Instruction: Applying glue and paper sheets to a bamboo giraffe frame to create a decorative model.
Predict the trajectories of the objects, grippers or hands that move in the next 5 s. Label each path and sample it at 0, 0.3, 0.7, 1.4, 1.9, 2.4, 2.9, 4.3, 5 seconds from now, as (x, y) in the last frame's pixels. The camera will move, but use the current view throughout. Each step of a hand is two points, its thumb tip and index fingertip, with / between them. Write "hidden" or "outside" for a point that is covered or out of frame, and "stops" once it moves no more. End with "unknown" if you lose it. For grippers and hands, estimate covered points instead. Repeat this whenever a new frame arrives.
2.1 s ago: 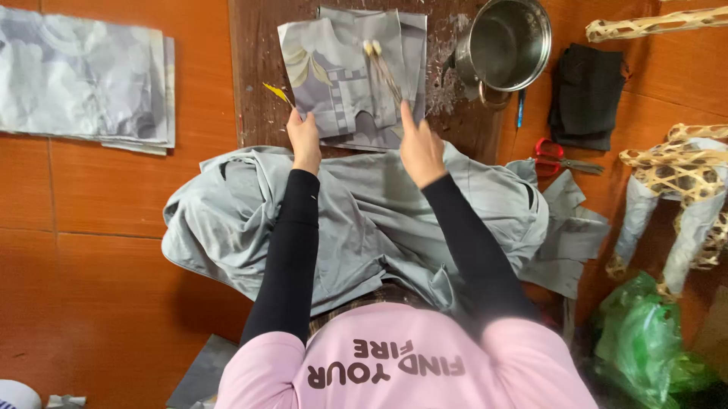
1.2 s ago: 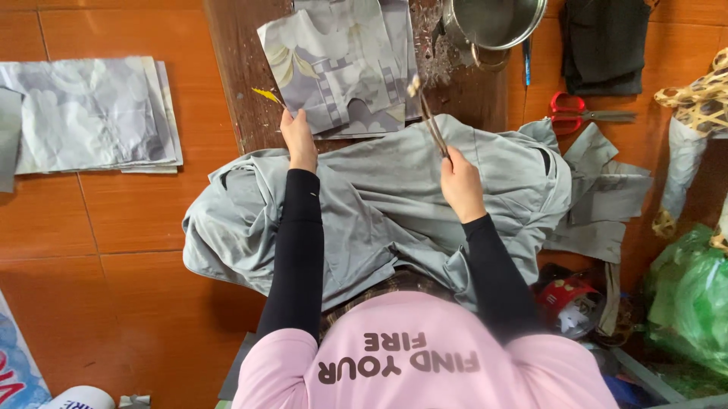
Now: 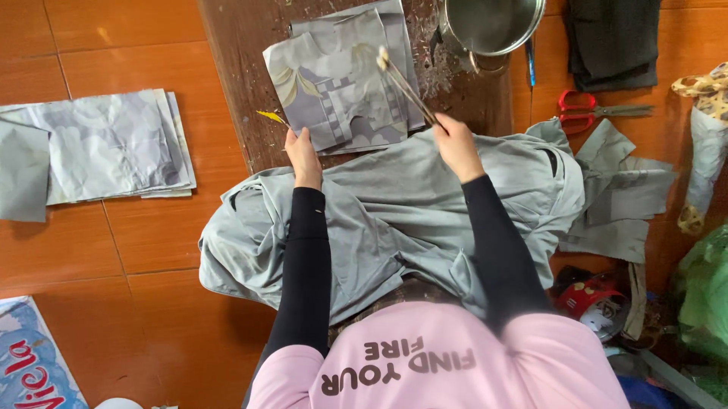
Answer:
pair of glue swab sticks: (407, 89) (470, 29) (475, 29) (303, 103) (312, 146) (347, 130) (356, 157) (386, 75) (419, 105)
right hand: (430, 126)/(426, 117) (480, 65)/(483, 54) (495, 69)/(494, 46) (348, 145)/(327, 121) (356, 182)/(339, 161) (383, 167)/(374, 145) (390, 183)/(384, 169) (412, 115)/(412, 104) (443, 138)/(442, 129)

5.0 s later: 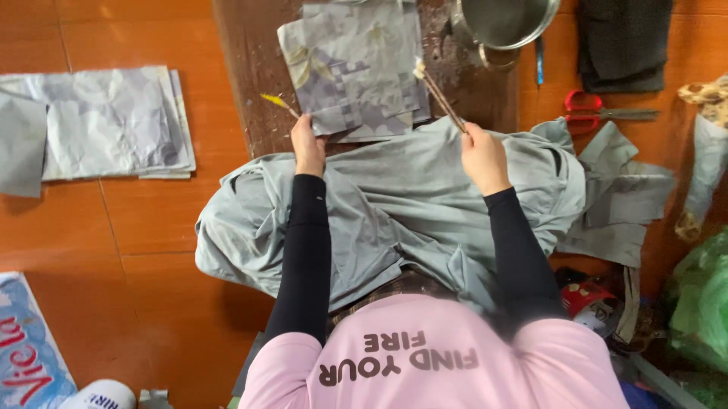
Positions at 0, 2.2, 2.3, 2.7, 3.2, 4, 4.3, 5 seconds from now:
pair of glue swab sticks: (440, 97) hidden hidden (548, 23) stops
notched gray patterned paper sheet: (345, 70) (384, 123) (384, 123) (384, 123) (392, 57) (497, 146) (336, 199) (295, 126)
woven bamboo giraffe frame: hidden hidden (255, 229) (220, 167) (252, 109) (297, 140) (266, 145) (251, 116)
left hand: (307, 112)/(314, 109) (383, 128)/(373, 108) (364, 169)/(327, 120) (271, 182)/(245, 171) (282, 180)/(256, 167) (345, 196)/(330, 175) (347, 192)/(327, 162) (280, 92)/(272, 76)

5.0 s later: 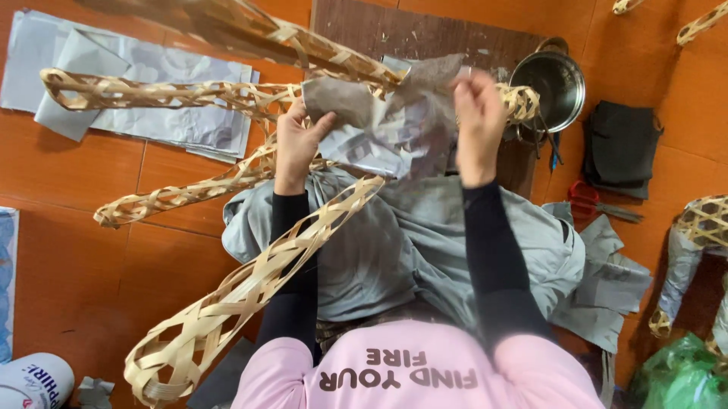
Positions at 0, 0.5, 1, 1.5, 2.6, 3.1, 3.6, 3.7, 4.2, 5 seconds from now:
notched gray patterned paper sheet: (392, 119) (417, 109) (427, 112) (396, 114) (385, 108) (374, 88) (363, 102) (362, 103) (369, 100) (398, 71)
woven bamboo giraffe frame: (313, 123) (323, 125) (328, 123) (334, 124) (328, 114) (326, 105) (319, 109) (318, 109) (308, 104) (310, 102)
left hand: (334, 115)/(331, 101) (339, 100)/(340, 92) (348, 102)/(343, 103) (339, 88)/(330, 89) (358, 56)/(365, 43) (376, 45)/(353, 64) (374, 60)/(374, 50) (367, 50)/(364, 36) (372, 61)/(379, 56) (371, 128)/(375, 93)
right hand: (461, 87)/(457, 78) (482, 71)/(482, 80) (469, 83)/(466, 77) (389, 154)/(393, 92) (389, 146)/(376, 88) (387, 140)/(374, 83) (386, 134)/(386, 71) (385, 135)/(386, 70) (383, 119)/(387, 58) (406, 42)/outside

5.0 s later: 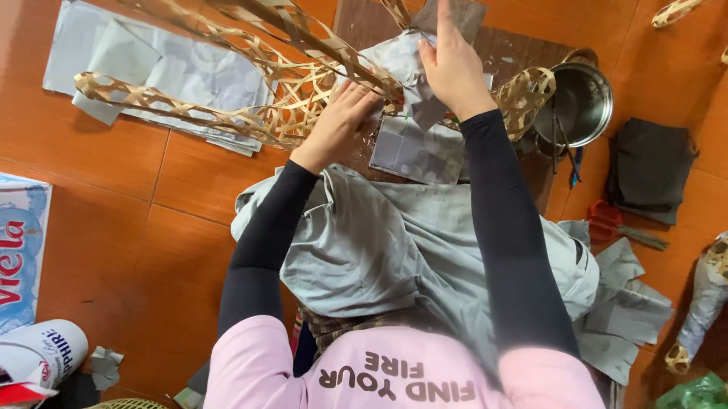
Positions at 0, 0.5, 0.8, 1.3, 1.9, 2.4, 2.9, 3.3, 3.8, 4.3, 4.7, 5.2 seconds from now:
notched gray patterned paper sheet: (400, 70) (398, 73) (397, 75) (396, 76) (394, 126) (400, 155) (403, 158) (396, 151) (396, 166) (402, 162) (400, 164) (401, 154)
woven bamboo giraffe frame: (318, 97) (322, 102) (321, 102) (322, 101) (325, 113) (330, 119) (342, 121) (345, 120) (348, 119) (345, 119) (349, 116) (340, 116)
left hand: (378, 127)/(384, 92) (386, 127)/(391, 96) (408, 131)/(396, 99) (416, 160)/(413, 132) (406, 106)/(410, 51) (409, 151)/(414, 129) (414, 143)/(403, 130) (409, 146)/(405, 125) (409, 147)/(402, 72) (408, 150)/(404, 77) (414, 144)/(411, 74) (404, 133)/(411, 111)
right hand: (422, 42)/outside (422, 41)/outside (422, 42)/(436, 3) (421, 43)/(434, 2) (416, 122)/(433, 75) (433, 113)/(430, 112) (420, 100)/(424, 110) (399, 161)/(413, 125) (398, 150)/(397, 113) (437, 130)/(401, 123) (409, 137)/(384, 140) (457, 115)/(416, 109)

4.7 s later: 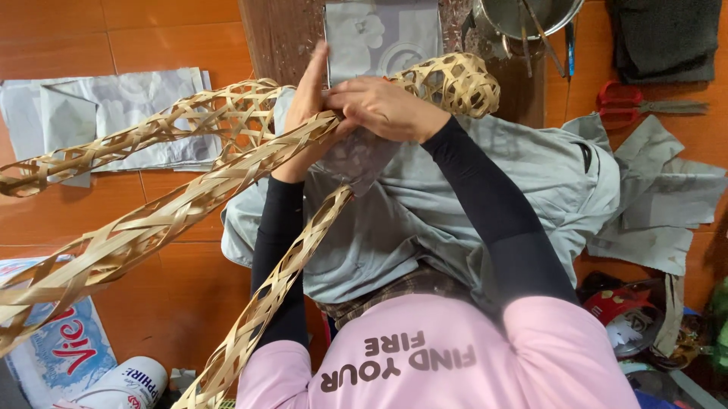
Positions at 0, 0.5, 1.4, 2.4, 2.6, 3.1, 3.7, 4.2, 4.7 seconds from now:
notched gray patterned paper sheet: (355, 145) (356, 131) (242, 92) (239, 75) (242, 75) (251, 63) (64, 30) (170, 34) (217, 36)
woven bamboo giraffe frame: (279, 120) (274, 122) (222, 102) (216, 97) (221, 97) (216, 89) (32, 94) (144, 34) (195, 69)
left hand: (361, 118)/(318, 45) (350, 107)/(349, 78) (117, 60)/outside (128, 46)/outside (134, 45)/outside (152, 34)/outside (63, 33)/outside (105, 73)/(120, 20) (175, 80)/(191, 37)
right hand: (349, 116)/(335, 122) (389, 69)/(357, 70) (330, 168)/(335, 114) (320, 100)/(319, 93) (317, 99)/(320, 94) (330, 107)/(331, 92) (337, 92)/(319, 88) (324, 188)/(308, 125) (383, 202)/(356, 186)

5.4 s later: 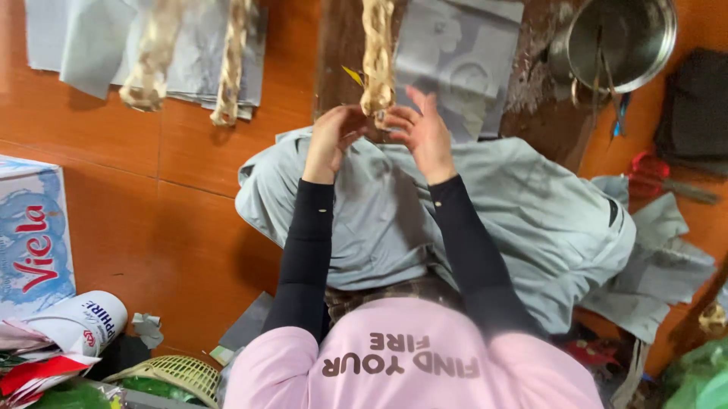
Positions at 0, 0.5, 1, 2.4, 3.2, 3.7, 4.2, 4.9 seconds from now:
pair of glue swab sticks: (602, 70) (602, 70) (602, 70) (602, 70) (582, 88) (569, 86) (464, 121) (501, 94)
woven bamboo giraffe frame: (378, 45) (361, 39) stops
gray paper sheet with flower and circle print: (455, 66) (451, 71) (470, 77) (455, 89) (454, 85) (454, 85) (447, 86) (442, 91)
left hand: (345, 107)/(357, 104) (411, 140)/(412, 143) (412, 134)/(406, 107) (409, 135)/(380, 116) (402, 123)/(396, 121) (399, 116)/(396, 113) (396, 126)/(398, 114) (389, 119)/(397, 115)
right hand: (435, 97)/(408, 89) (428, 133)/(428, 124) (459, 140)/(462, 129) (445, 134)/(455, 113) (604, 101)/(605, 99) (577, 127)/(570, 122) (488, 171)/(482, 139) (479, 156)/(491, 133)

